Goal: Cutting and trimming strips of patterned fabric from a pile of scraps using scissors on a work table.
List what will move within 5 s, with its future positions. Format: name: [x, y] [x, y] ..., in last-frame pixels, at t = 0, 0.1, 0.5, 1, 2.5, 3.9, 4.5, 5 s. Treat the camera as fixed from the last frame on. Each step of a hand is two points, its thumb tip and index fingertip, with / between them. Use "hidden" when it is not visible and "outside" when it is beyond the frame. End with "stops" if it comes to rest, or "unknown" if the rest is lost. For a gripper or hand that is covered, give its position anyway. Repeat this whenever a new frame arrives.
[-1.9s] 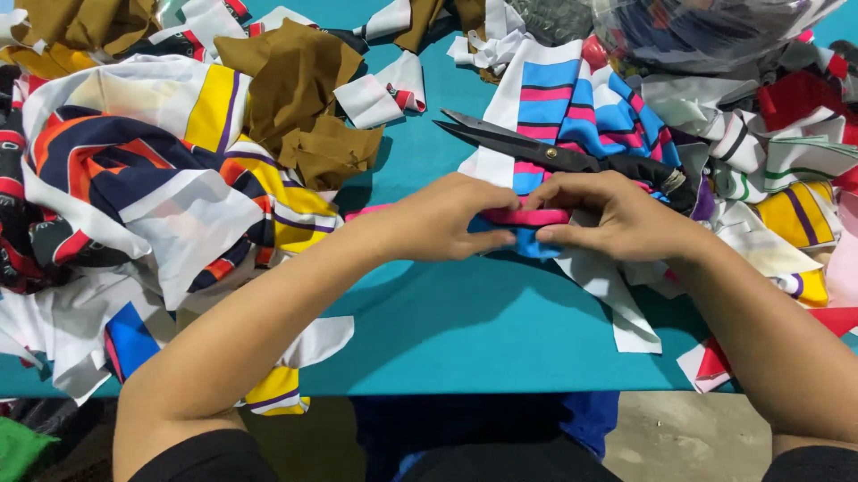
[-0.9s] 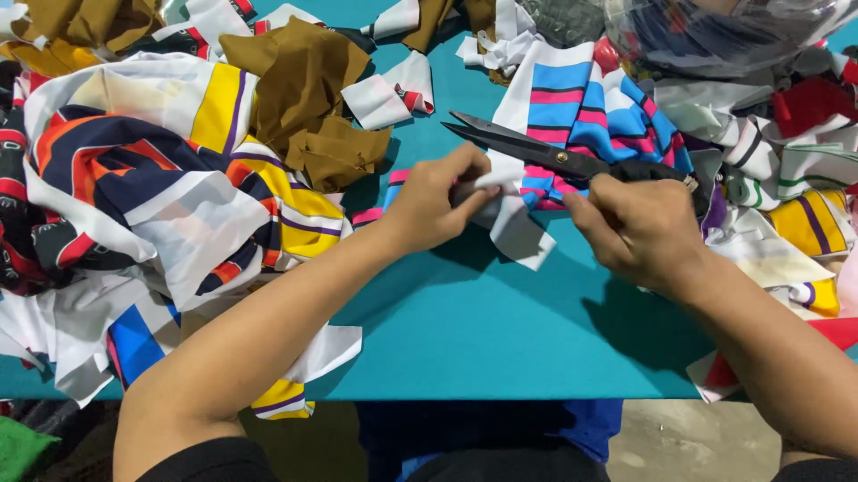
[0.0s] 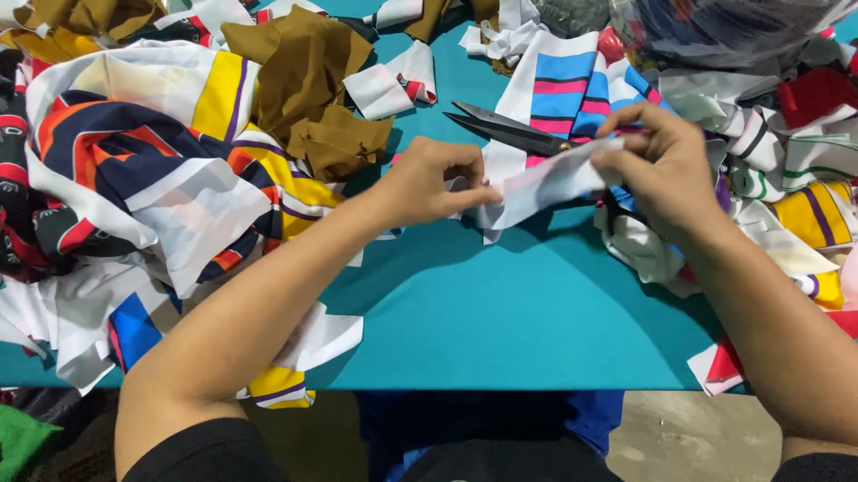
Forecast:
blue, pink and white fabric strip: [516, 195] [518, 181] [491, 184] [497, 201] [480, 207] [517, 187] [529, 185] [523, 198]
left hand: [499, 196]/[472, 192] [487, 208]/[475, 197] [439, 188]/[439, 176] [473, 190]/[518, 179] [502, 247]/[519, 257] [499, 179]/[522, 158] [546, 181]/[518, 197] [550, 165]/[507, 206]
right hand: [596, 159]/[598, 136] [615, 132]/[617, 109] [632, 179]/[628, 180] [575, 175]/[568, 170] [533, 203]/[521, 208] [580, 159]/[575, 151] [562, 163]/[552, 155] [562, 163]/[545, 167]

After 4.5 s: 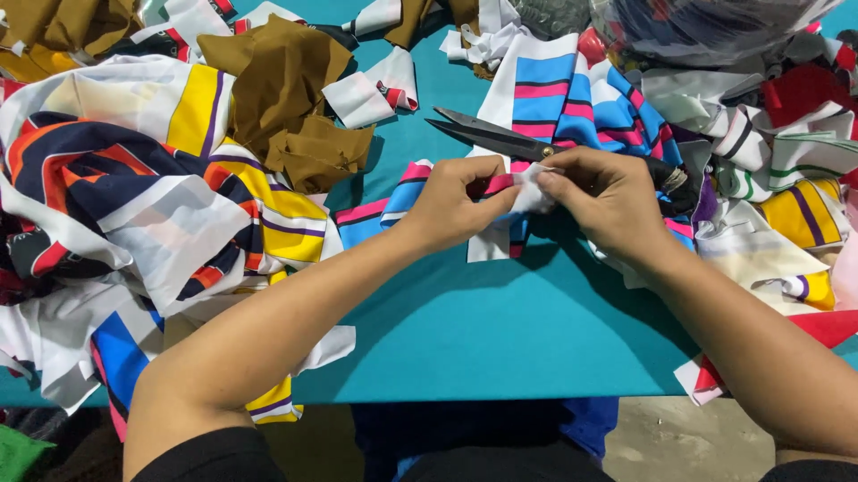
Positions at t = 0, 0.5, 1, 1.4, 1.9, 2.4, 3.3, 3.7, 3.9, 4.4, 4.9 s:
blue, pink and white fabric strip: [509, 191] [504, 204] [502, 205] [512, 203] [511, 206] [559, 142] [511, 193] [518, 188] [518, 179] [535, 185] [542, 170]
left hand: [526, 187]/[499, 203] [528, 171]/[487, 214] [523, 171]/[490, 203] [533, 192]/[514, 208] [527, 176]/[506, 217] [473, 187]/[470, 193] [341, 235]/[341, 247] [358, 255]/[360, 251] [355, 255]/[366, 240] [369, 259]/[405, 226] [371, 246]/[392, 230]
right hand: [542, 168]/[532, 160] [542, 168]/[525, 172] [528, 188]/[524, 173] [528, 188]/[522, 173] [526, 194]/[529, 175] [751, 59]/[745, 54] [768, 74]/[742, 85] [721, 87]/[711, 77] [728, 82]/[718, 66] [740, 81]/[721, 75] [755, 68]/[738, 64]

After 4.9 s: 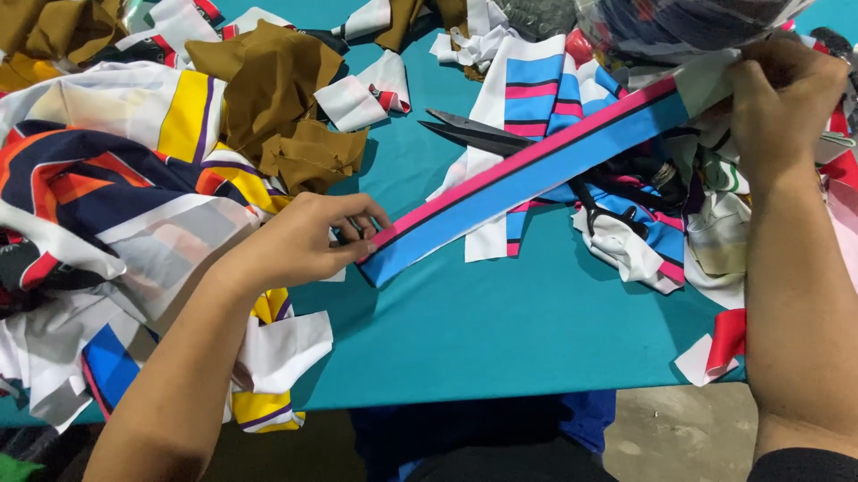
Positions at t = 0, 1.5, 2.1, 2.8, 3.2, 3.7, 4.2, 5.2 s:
blue, pink and white fabric strip: [536, 170] [396, 257] [452, 220] [443, 225] [439, 231] [444, 229] [443, 229] [432, 237]
left hand: [370, 251]/[390, 233] [369, 264]/[385, 219] [378, 266]/[385, 262] [365, 277]/[376, 272] [378, 267]/[371, 269] [375, 263]/[380, 247] [376, 264]/[386, 242] [387, 258]/[404, 245]
right hand: [736, 67]/[719, 63] [408, 236]/[389, 232] [569, 157]/[554, 140] [508, 176]/[493, 156] [501, 172]/[489, 151] [508, 183]/[514, 177] [512, 180]/[511, 183] [469, 202]/[463, 203]

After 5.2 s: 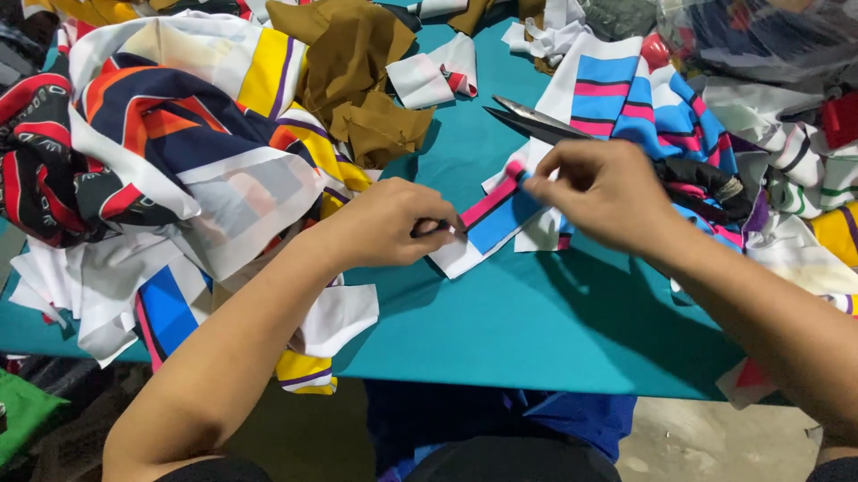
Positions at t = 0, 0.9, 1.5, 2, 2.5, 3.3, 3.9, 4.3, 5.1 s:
blue, pink and white fabric strip: [493, 218] [476, 232] [476, 238] [479, 237] [483, 238] [476, 233] [482, 243] [487, 224] [486, 218]
left hand: [444, 234]/[461, 224] [470, 251]/[453, 216] [464, 233]/[469, 217] [462, 226]/[471, 218] [462, 228]/[474, 227] [455, 246]/[472, 213] [471, 248]/[471, 224] [470, 237]/[481, 223] [477, 231]/[481, 214]
right hand: [539, 187]/[532, 187] [508, 216]/[501, 187] [500, 201]/[499, 192] [512, 208]/[514, 210] [517, 207]/[512, 204] [475, 245]/[471, 234] [490, 244]/[498, 227] [490, 239]/[487, 214] [503, 226]/[483, 209]

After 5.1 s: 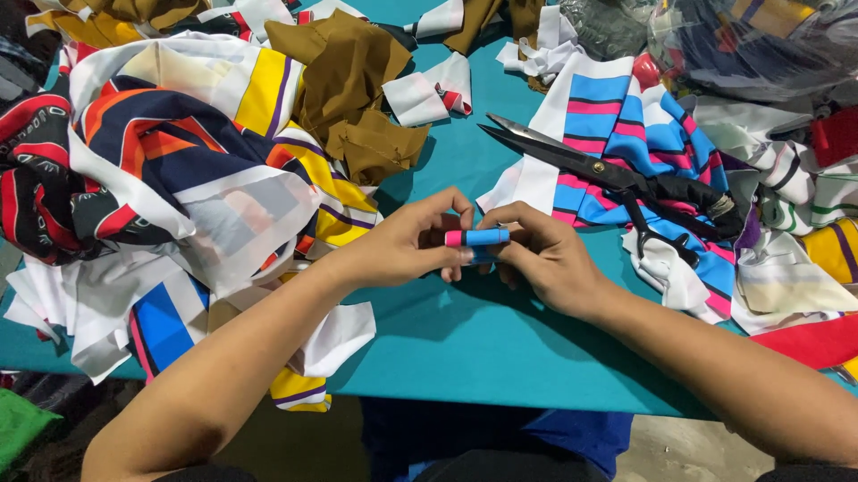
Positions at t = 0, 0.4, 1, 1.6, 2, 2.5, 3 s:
blue, pink and white fabric strip: [479, 237] [480, 243] [497, 226] [622, 150] [554, 162] stops
left hand: [469, 250]/[474, 233] [471, 250]/[476, 225] [486, 233]/[501, 207] [660, 152]/[598, 153] [559, 124]/[524, 182] [566, 143]/[525, 185] [556, 130]/[517, 189]
right hand: [496, 245]/[476, 228] [498, 254]/[475, 226] [501, 234]/[499, 207] [621, 168]/[611, 151] [551, 175]/[537, 186] [552, 177]/[541, 184] [549, 169]/[546, 181]

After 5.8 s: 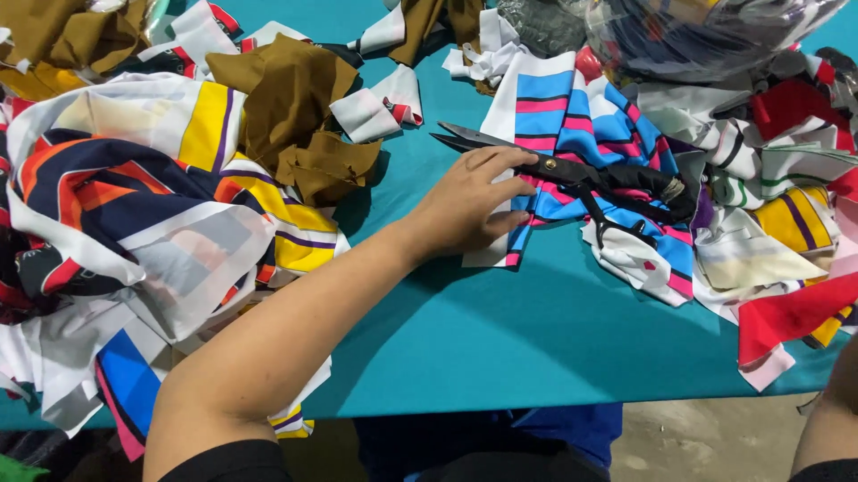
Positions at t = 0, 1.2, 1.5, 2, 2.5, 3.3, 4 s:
large black scissors: [552, 166] [554, 164] [579, 156] [531, 195] [504, 156] [505, 157] [520, 177]
left hand: [521, 215]/[537, 194] [498, 154]/[499, 143] [527, 181]/[504, 195] [550, 204]/[541, 219] [490, 130]/[507, 161] [492, 137]/[509, 180] [524, 168]/[539, 171]

